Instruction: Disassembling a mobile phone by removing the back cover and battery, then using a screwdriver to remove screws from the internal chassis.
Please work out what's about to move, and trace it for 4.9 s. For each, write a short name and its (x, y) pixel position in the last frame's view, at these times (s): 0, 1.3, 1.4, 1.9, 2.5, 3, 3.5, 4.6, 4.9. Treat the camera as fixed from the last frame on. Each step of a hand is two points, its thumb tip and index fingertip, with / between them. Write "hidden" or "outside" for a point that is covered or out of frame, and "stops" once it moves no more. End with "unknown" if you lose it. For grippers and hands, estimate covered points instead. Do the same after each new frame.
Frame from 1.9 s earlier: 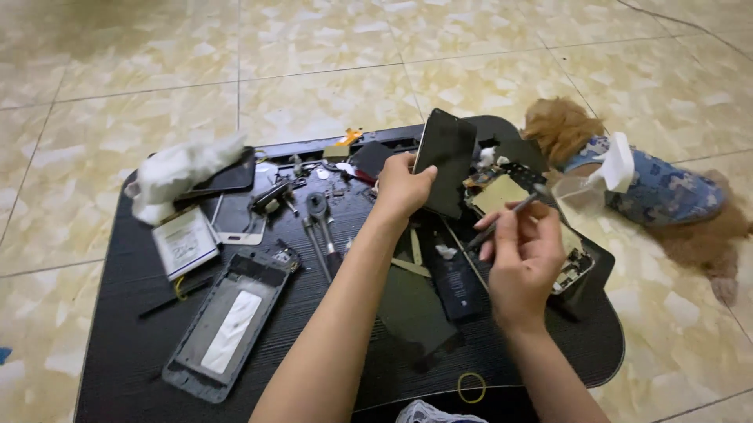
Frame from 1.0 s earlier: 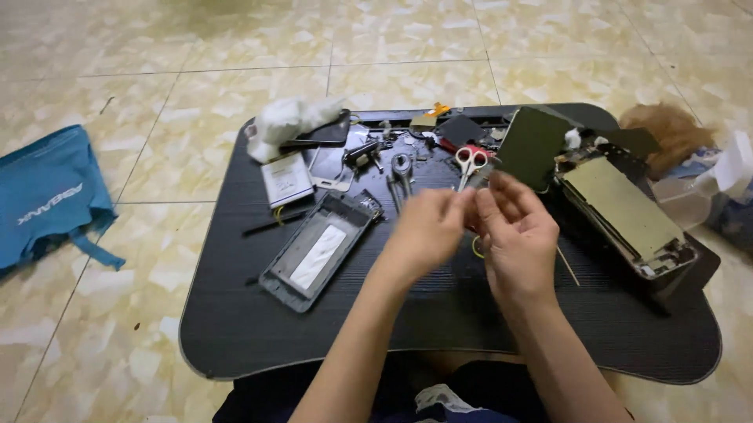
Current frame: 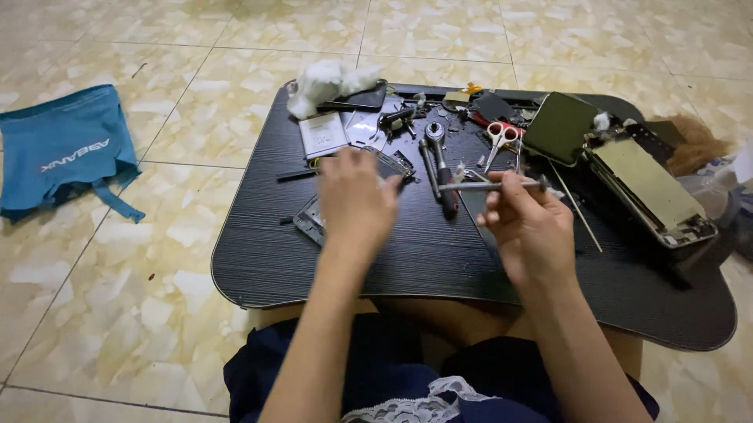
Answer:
silver precision screwdriver: (492, 186) (497, 187) (494, 177) (458, 171) (470, 157) (475, 154) (475, 154) (457, 162) (462, 160)
gray phone chassis with white patch: (320, 214) (352, 199) (370, 217) (402, 215) (410, 203) (407, 201) (396, 204) (389, 206) (389, 205)
left hand: (393, 181)/(373, 169) (333, 148)/(342, 149) (315, 142)/(386, 153) (383, 140)/(435, 145) (402, 136)/(444, 149) (408, 133)/(440, 155) (417, 135)/(417, 178) stops
right hand: (513, 170)/(496, 172) (515, 197)/(500, 186) (512, 186)/(491, 180) (465, 182)/(463, 171) (471, 160)/(465, 155) (477, 155)/(470, 153) (470, 158)/(467, 152) (459, 168)/(457, 173) (454, 164)/(454, 164)

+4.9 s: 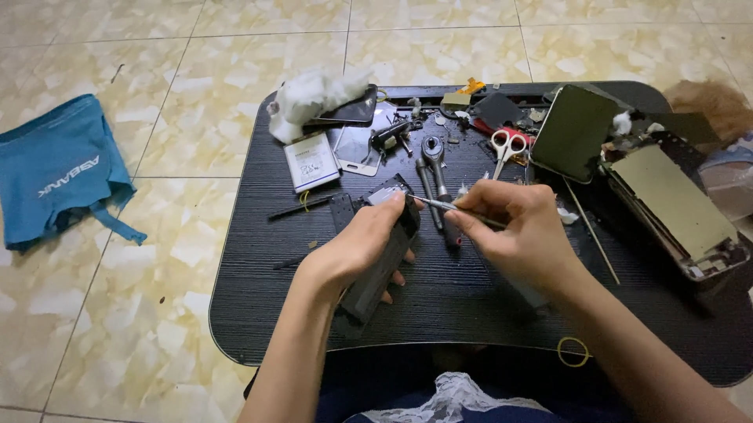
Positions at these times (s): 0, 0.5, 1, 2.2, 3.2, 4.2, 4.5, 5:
silver precision screwdriver: (461, 211) (450, 208) (463, 209) (471, 212) (507, 200) (545, 199) (470, 228) (452, 216)
gray phone chassis with white patch: (381, 266) (380, 268) (378, 272) (381, 269) (393, 242) (413, 260) (385, 251) (391, 246)
left hand: (398, 186)/(407, 215) (396, 187)/(396, 214) (402, 192)/(398, 216) (398, 187)/(399, 214) (374, 164)/(419, 169) (375, 187)/(435, 182) (346, 175)/(401, 190) (358, 179)/(389, 189)
right hand: (452, 217)/(452, 217) (459, 208)/(452, 216) (466, 196)/(458, 217) (451, 220)/(464, 177) (515, 193)/(503, 167) (533, 192)/(516, 184) (432, 232)/(455, 209) (433, 219)/(451, 201)

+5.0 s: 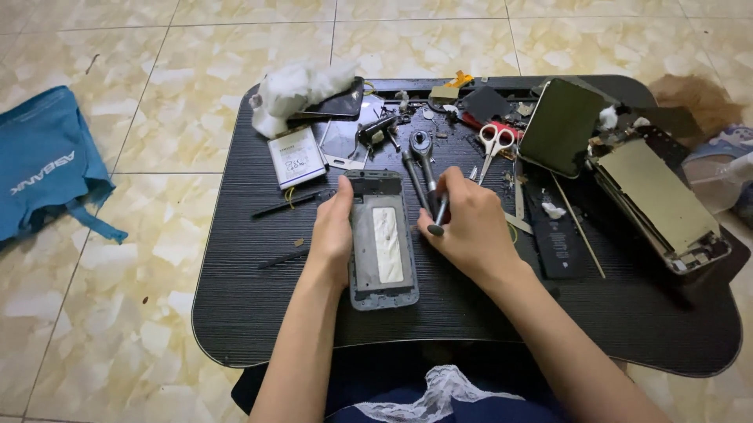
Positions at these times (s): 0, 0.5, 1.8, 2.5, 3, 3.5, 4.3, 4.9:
silver precision screwdriver: (441, 211) (467, 201) (493, 186) (497, 156) (483, 150) (478, 149) (468, 145) (469, 137)
gray phone chassis with white patch: (380, 241) (405, 234) (439, 236) stops
ratchet wrench with red-black handle: (428, 176) (457, 167) (467, 158) (458, 139) stops
metal socket extension bar: (415, 183) (446, 175) (458, 178) (437, 145) stops
left hand: (347, 174)/(379, 184) (377, 174)/(400, 191) (435, 189)/(424, 159) (453, 198)/(428, 163) (451, 202)/(428, 165) (451, 202)/(428, 165) (445, 207)/(428, 167) (463, 145)/(473, 126)
right hand: (423, 214)/(441, 196) (449, 212)/(463, 188) (471, 175)/(461, 152) (476, 149)/(471, 157) (461, 148)/(463, 158) (454, 150)/(459, 160) (455, 163)/(446, 163) (456, 165)/(457, 175)

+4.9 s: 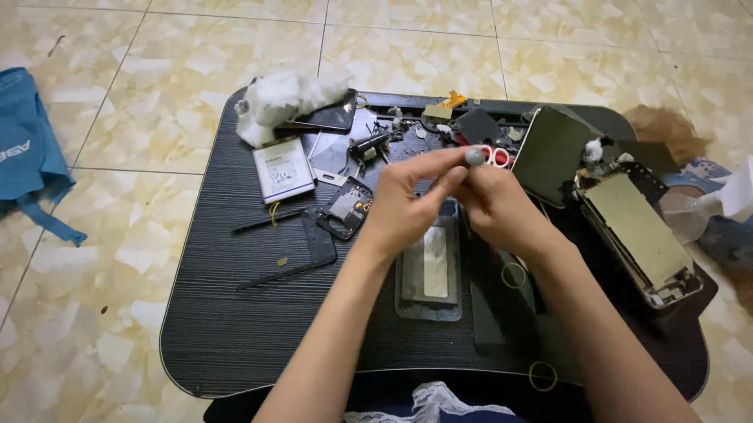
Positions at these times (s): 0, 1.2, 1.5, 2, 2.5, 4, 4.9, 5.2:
silver precision screwdriver: (472, 162) (487, 174) (525, 195) (502, 210) (501, 209) (504, 187) (470, 202) (493, 185)
gray phone chassis with white patch: (429, 261) (429, 261) (438, 245) (445, 247) (422, 224) (437, 238) (407, 239) (393, 229)
left hand: (467, 171)/(479, 153) (406, 204)/(396, 187) (468, 227)/(394, 204) (463, 240)/(393, 207) (432, 191)/(417, 178) (445, 204)/(421, 190) (415, 208)/(389, 194) (385, 190)/(380, 176)
right hand: (454, 187)/(454, 197) (463, 185)/(454, 182) (497, 184)/(485, 177) (506, 193)/(490, 177) (497, 189)/(481, 184) (479, 175)/(484, 173) (440, 189)/(450, 199) (483, 182)/(477, 175)

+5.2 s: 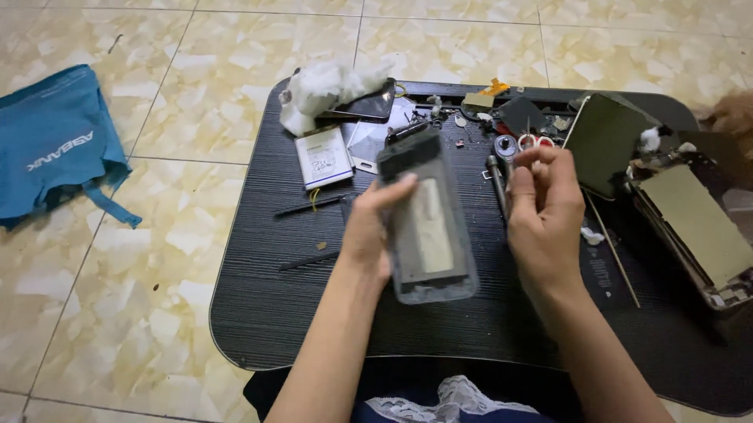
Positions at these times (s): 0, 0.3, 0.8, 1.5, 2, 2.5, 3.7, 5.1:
silver precision screwdriver: (529, 170) (493, 180) (429, 213) (448, 211) (450, 211) (452, 211) (456, 217) (469, 223)
gray phone chassis with white patch: (426, 217) (389, 227) (375, 247) (380, 242) stops
left hand: (418, 178)/(413, 165) (378, 161)/(426, 175) (361, 153)/(411, 178) (391, 154)/(420, 184) (396, 152)/(422, 185) (400, 155)/(423, 186) (412, 157)/(422, 191) (416, 157)/(427, 197)
right hand: (520, 168)/(513, 161) (494, 186)/(487, 173) (442, 226)/(433, 212) (461, 220)/(452, 211) (465, 220)/(457, 210) (465, 222)/(458, 213) (466, 219)/(459, 234) (463, 235)/(465, 214)

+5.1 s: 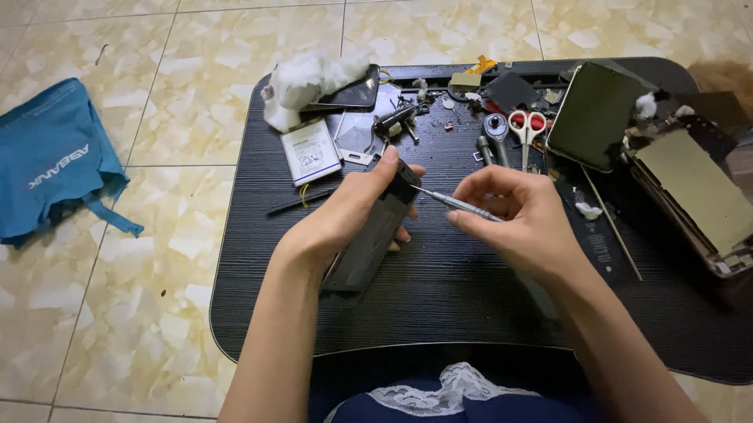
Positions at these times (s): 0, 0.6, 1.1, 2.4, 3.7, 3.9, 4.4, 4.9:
left hand: (396, 140)/(417, 182) (386, 140)/(420, 170) (389, 141)/(422, 170) (406, 158)/(421, 179) (413, 152)/(427, 175) (416, 149)/(431, 174) (416, 144)/(433, 169) (416, 153)/(429, 177)
right hand: (455, 218)/(456, 196) (454, 212)/(455, 196) (460, 209)/(455, 188) (462, 203)/(456, 233) (464, 210)/(460, 218) (462, 212)/(462, 213) (457, 215)/(463, 211) (461, 214)/(464, 202)

